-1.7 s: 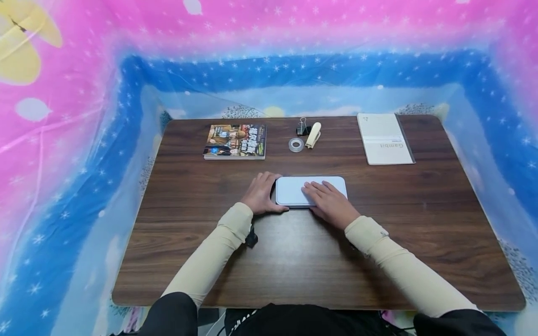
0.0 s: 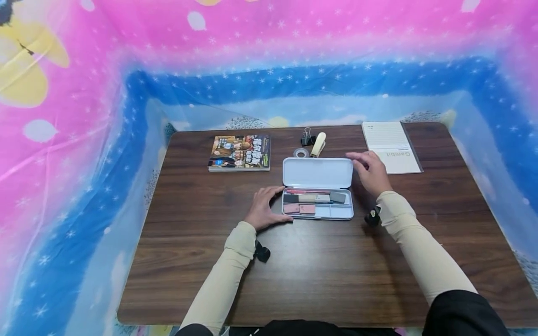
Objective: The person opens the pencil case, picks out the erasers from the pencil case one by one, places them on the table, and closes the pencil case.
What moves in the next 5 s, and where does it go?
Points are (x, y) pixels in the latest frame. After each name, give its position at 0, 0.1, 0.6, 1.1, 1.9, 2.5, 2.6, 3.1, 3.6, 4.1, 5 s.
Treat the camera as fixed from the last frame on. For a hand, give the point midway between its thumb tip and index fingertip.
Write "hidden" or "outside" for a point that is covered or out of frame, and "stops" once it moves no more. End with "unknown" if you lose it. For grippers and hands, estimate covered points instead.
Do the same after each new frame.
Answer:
gray eraser: (338, 197) (338, 197) (338, 197) (338, 197) (338, 196) (338, 196) (338, 196) (363, 181) (369, 183) stops
right hand: (341, 158) (342, 158) (341, 164) (340, 167) (338, 194) (335, 194) (335, 194) (360, 181) (365, 182) (366, 182) (319, 196)

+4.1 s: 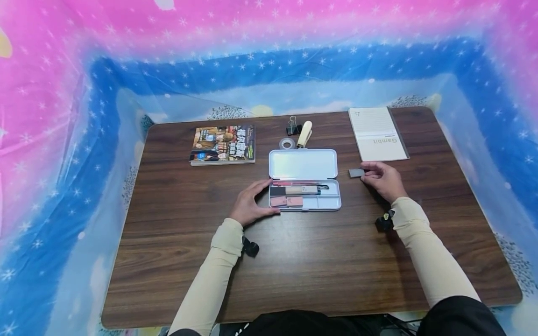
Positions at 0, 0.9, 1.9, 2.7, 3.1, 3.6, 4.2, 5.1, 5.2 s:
white printed eraser: (309, 189) (310, 190) (356, 181) stops
beige eraser: (294, 189) (294, 189) (294, 189) (294, 189) (294, 189) (294, 189) (294, 190) (362, 192) (361, 192)
right hand: (353, 171) (306, 188) (350, 180) (354, 182) (353, 181) (299, 187) (294, 188) (360, 191) (360, 191)

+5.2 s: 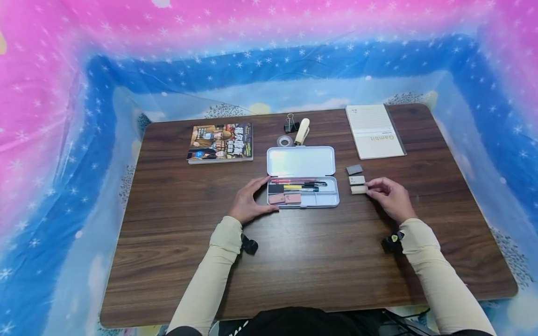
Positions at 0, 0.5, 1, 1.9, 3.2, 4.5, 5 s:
pink eraser: (293, 198) (293, 198) (293, 198) (293, 198) (373, 165) stops
right hand: (357, 188) (357, 188) (353, 182) (293, 198) (369, 166) (326, 169) (274, 188)

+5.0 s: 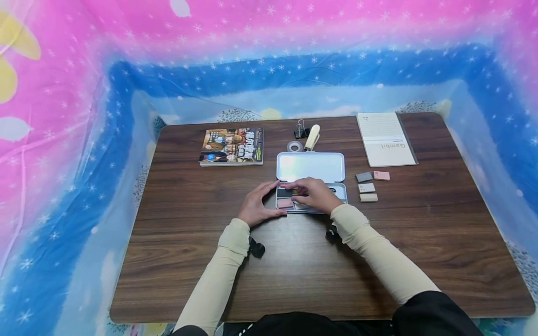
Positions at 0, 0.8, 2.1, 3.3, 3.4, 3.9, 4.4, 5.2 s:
black eraser: (284, 193) (285, 192) (388, 187) stops
pink eraser: (285, 203) (285, 203) (285, 203) (285, 203) (285, 203) (285, 202) (285, 203) (399, 171)
right hand: (283, 192) (282, 191) (383, 184) (305, 192) (294, 195) (284, 204) (284, 203) (392, 172)

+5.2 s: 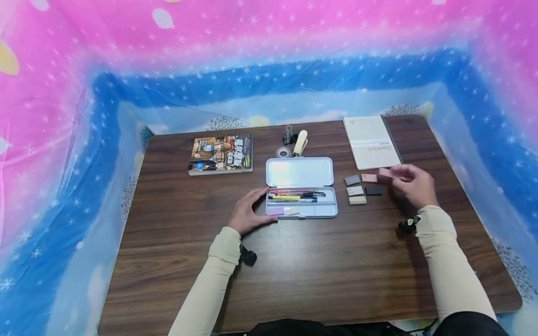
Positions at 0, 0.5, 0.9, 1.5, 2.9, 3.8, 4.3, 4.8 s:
small white eraser: (292, 211) (292, 211) (292, 211) (292, 211) (310, 197) (402, 176) stops
right hand: (379, 174) (380, 176) (381, 175) (329, 183) (311, 195) (397, 175) (397, 174) (389, 168)

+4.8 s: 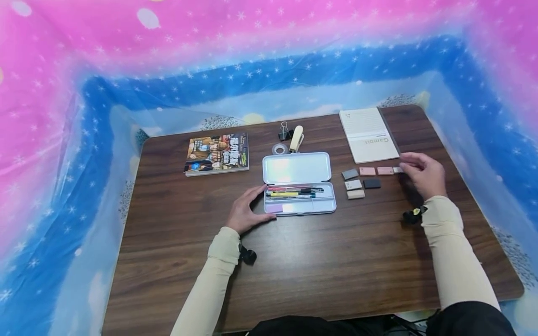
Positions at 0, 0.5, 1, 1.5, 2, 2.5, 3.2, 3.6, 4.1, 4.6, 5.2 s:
pale blue metal pencil case: (298, 185) (298, 185) (298, 185) (298, 185) (298, 185) (298, 185) (298, 185) (298, 185) (298, 185) (299, 187) (300, 198)
lilac eraser: (274, 208) (274, 208) (273, 208) (275, 208) (296, 191) (398, 173) (399, 180) stops
left hand: (266, 199) (265, 199) (266, 199) (266, 199) (266, 198) (266, 198) (266, 198) (266, 198) (266, 199) (265, 198) (259, 190)
right hand: (386, 161) (283, 199) (271, 207) (273, 206) (295, 189) (391, 173) (394, 176) (395, 174) (338, 153) (324, 151) (332, 186)

